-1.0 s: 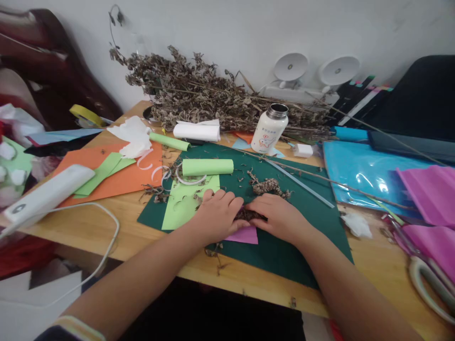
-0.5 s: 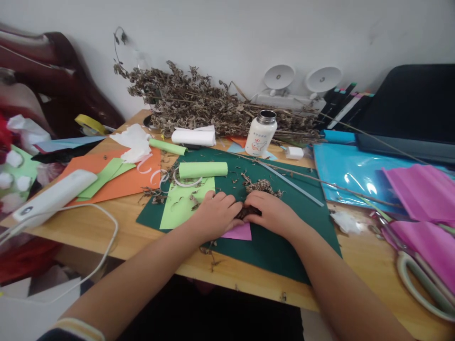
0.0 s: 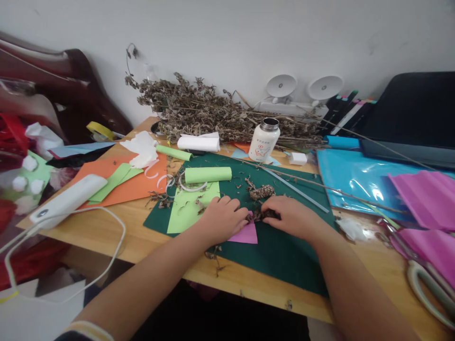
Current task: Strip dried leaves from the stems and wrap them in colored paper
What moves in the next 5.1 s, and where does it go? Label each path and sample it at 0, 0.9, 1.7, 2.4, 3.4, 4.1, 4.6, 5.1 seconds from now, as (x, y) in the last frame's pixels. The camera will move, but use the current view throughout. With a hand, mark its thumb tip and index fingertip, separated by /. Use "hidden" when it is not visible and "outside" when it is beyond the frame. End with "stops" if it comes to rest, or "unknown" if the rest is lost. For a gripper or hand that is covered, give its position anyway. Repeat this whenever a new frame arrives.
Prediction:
small pink paper sheet: (245, 231) (245, 231) (246, 232) (246, 233) (246, 235) (241, 233) (236, 232) (239, 230)
wad of crumbled dried leaves: (255, 216) (250, 217) (247, 213) (250, 219) (247, 224) (240, 220) (233, 229) hidden
left hand: (247, 221)/(241, 216) (246, 221)/(241, 216) (247, 222)/(248, 218) (249, 226)/(247, 219) (245, 227)/(236, 223) (231, 220)/(236, 212) (224, 229)/(227, 214) (226, 229)/(231, 222)
right hand: (267, 219)/(263, 216) (263, 216)/(262, 219) (258, 215)/(255, 214) (254, 219)/(252, 217) (250, 220)/(252, 224) (246, 228)/(244, 226) (246, 229)/(243, 226) (248, 231)/(235, 228)

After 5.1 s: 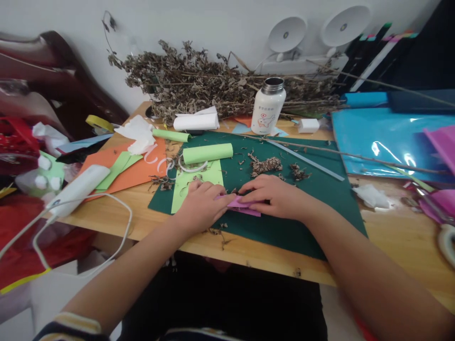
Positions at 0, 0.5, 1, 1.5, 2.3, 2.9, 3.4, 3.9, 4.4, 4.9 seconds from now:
small pink paper sheet: (242, 206) (241, 205) (244, 205) (235, 190) (242, 164) (235, 145) (236, 144) (221, 151) (239, 155) (242, 166)
wad of crumbled dried leaves: hidden hidden hidden hidden (235, 181) (241, 159) (242, 166) (249, 176) (250, 181) (252, 185)
left hand: (228, 205)/(233, 198) (232, 207)/(233, 196) (233, 210)/(231, 205) (224, 210)/(231, 202) (245, 170)/(242, 177) (228, 153)/(235, 155) (229, 152)/(237, 146) (212, 143)/(219, 142) (229, 152)/(237, 150) (219, 147)/(220, 139)
right hand: (250, 205)/(238, 204) (247, 205)/(238, 205) (246, 209)/(248, 204) (238, 195)/(234, 194) (249, 166)/(243, 148) (243, 169)/(242, 154) (237, 173)/(236, 155) (246, 181)/(242, 174) (233, 173)/(234, 152) (245, 170)/(242, 171)

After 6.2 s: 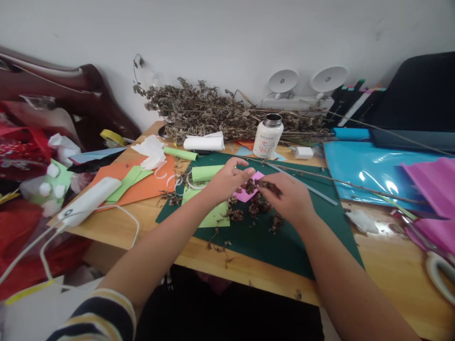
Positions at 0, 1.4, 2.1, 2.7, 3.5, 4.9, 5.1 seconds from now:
small pink paper sheet: (248, 188) (253, 172) (276, 259) (261, 251) (260, 254) (269, 251) (270, 251)
wad of crumbled dried leaves: (262, 187) (256, 190) (279, 247) (260, 241) (256, 238) (271, 241) (267, 240)
left hand: (255, 173)/(249, 169) (239, 175)/(236, 178) (265, 236)/(276, 233) (247, 233)/(257, 228) (249, 238)/(247, 240) (253, 241)/(255, 239) (257, 243)/(257, 242)
right hand: (260, 188)/(257, 182) (254, 191)/(253, 189) (282, 255)/(272, 248) (266, 246)/(256, 240) (262, 245)/(252, 234) (272, 242)/(264, 243) (275, 241)/(265, 243)

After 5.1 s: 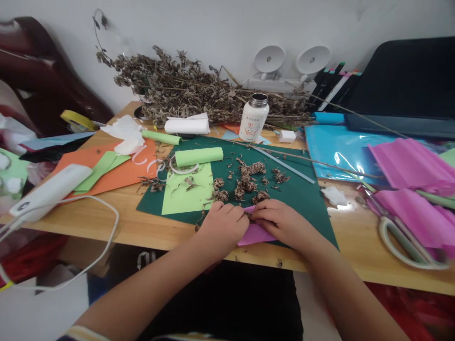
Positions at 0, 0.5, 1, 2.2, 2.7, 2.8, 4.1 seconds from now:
left hand: (242, 223)/(243, 222) (245, 219)/(244, 220) (245, 220)/(247, 219) (250, 221)/(250, 219) (252, 217)/(254, 215) (254, 218)/(253, 216) (253, 215)/(255, 212)
right hand: (259, 219)/(249, 222) (256, 215)/(252, 217) (265, 198)/(259, 196) (264, 212)/(252, 212) (263, 210)/(261, 216) (261, 211)/(261, 217) (241, 194)/(235, 187)

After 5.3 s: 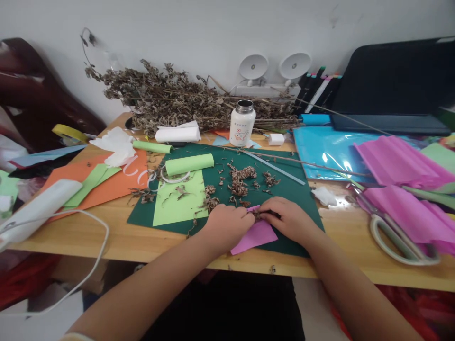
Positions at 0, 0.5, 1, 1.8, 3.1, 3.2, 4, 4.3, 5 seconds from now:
small pink paper sheet: (255, 233) (254, 233) (252, 234) (255, 235) (256, 235) (258, 234) (250, 228) stops
wad of crumbled dried leaves: (257, 215) (261, 215) (258, 214) (254, 216) (252, 221) (253, 220) (246, 213) (245, 214) (248, 218)
left hand: (246, 222)/(245, 222) (249, 222)/(254, 214) (252, 221)/(250, 217) (251, 220)/(245, 221) (243, 219)/(239, 220) (243, 219)/(239, 220) (244, 216)/(240, 217) (241, 217)/(238, 220) (237, 217)/(231, 219)
right hand: (262, 213)/(258, 215) (263, 215)/(263, 217) (263, 212)/(263, 217) (261, 212)/(256, 212) (261, 214)/(249, 216) (261, 216)/(250, 218) (253, 217)/(249, 221) (253, 218)/(248, 216) (253, 218)/(256, 218)

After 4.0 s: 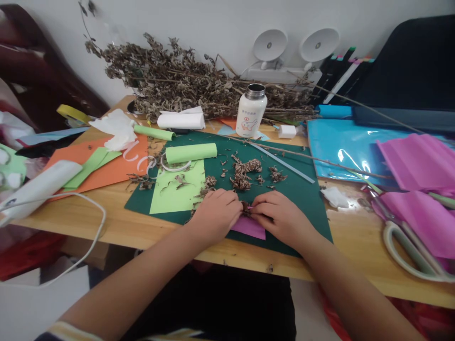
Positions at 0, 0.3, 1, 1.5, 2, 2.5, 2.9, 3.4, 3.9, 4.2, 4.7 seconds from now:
small pink paper sheet: (250, 224) (248, 224) (248, 222) (247, 222) (247, 221) (248, 219) (244, 219) stops
wad of crumbled dried leaves: (246, 208) (246, 209) (248, 214) (249, 215) (253, 212) (251, 211) (247, 214) (246, 218) (240, 215) (240, 211) (239, 215)
left hand: (244, 211)/(240, 211) (240, 212)/(238, 215) (236, 212)/(231, 213) (238, 213)/(231, 212) (238, 213)/(231, 212) (238, 213)/(231, 212) (238, 212)/(234, 208) (236, 219)/(232, 217) (222, 217)/(233, 214) (228, 218)/(233, 205) (233, 219)/(227, 207)
right hand: (254, 213)/(249, 217) (253, 214)/(248, 211) (253, 214)/(257, 215) (266, 219)/(258, 216) (262, 211)/(264, 205) (259, 211)/(255, 201) (257, 214)/(250, 210) (259, 226)/(250, 213) (252, 217)/(250, 213) (252, 217)/(246, 206) (252, 218)/(244, 209)

